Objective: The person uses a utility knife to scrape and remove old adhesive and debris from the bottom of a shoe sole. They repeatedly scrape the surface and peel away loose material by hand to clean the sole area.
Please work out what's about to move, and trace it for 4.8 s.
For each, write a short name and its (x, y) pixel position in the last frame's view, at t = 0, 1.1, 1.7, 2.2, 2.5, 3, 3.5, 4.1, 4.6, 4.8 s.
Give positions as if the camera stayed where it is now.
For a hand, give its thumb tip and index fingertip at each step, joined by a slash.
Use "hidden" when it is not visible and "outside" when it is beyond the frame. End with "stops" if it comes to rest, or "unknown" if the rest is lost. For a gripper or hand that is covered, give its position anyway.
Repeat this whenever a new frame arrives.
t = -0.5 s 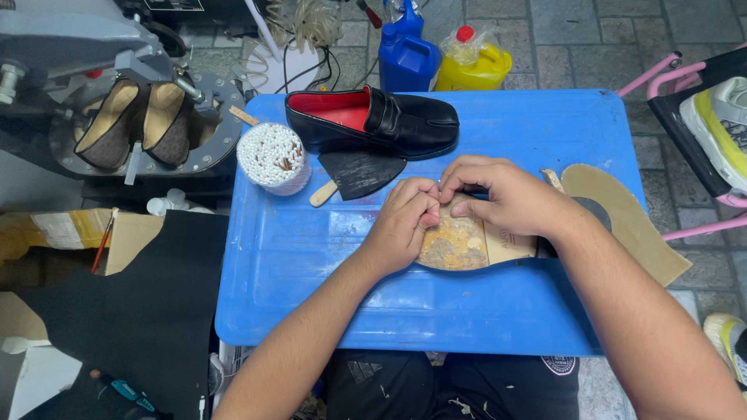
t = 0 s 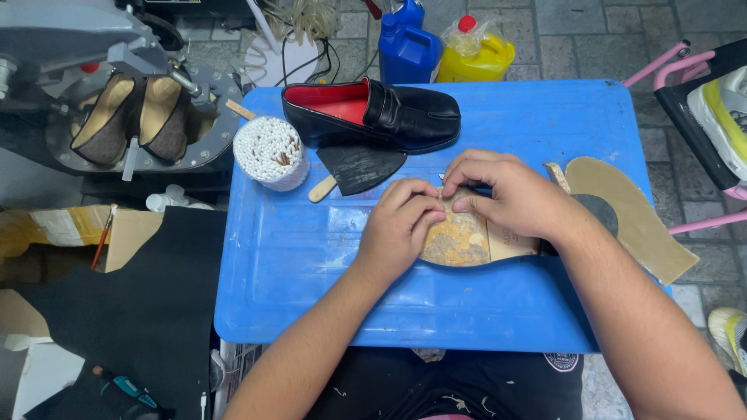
utility knife with red end: hidden (477, 192) (477, 192) (477, 192) (477, 192) (477, 192) (491, 184) (480, 174) (476, 167) (484, 163)
left hand: (444, 219)/(438, 210) (444, 228)/(437, 221) (429, 229)/(425, 220) (440, 236)/(439, 223) (434, 228)/(441, 218) (409, 215)/(411, 204) (415, 209)/(409, 202) (423, 210)/(430, 187) (424, 225)/(433, 184) (424, 225)/(432, 183)
right hand: (456, 209)/(449, 194) (454, 213)/(448, 201) (454, 212)/(449, 201) (454, 211)/(449, 199) (455, 212)/(450, 200) (455, 209)/(452, 197) (506, 186)/(503, 157) (485, 180)/(475, 159) (456, 188)/(438, 171) (469, 199)/(438, 182)

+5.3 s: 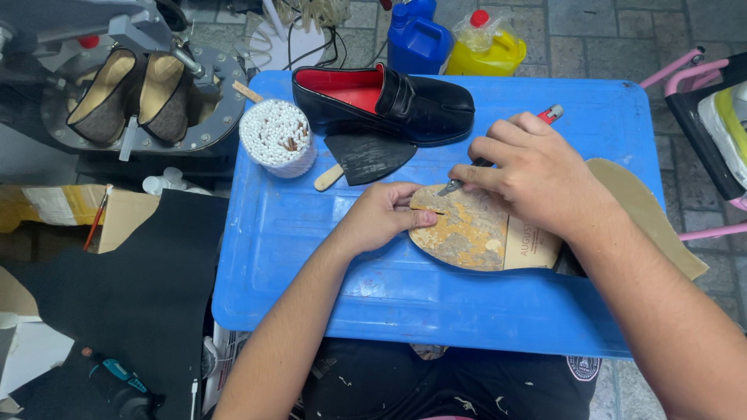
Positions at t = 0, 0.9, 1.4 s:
utility knife with red end: (500, 153) (518, 151) (505, 153)
left hand: (435, 219)/(439, 197) (432, 213)/(431, 173) (435, 215)/(434, 200)

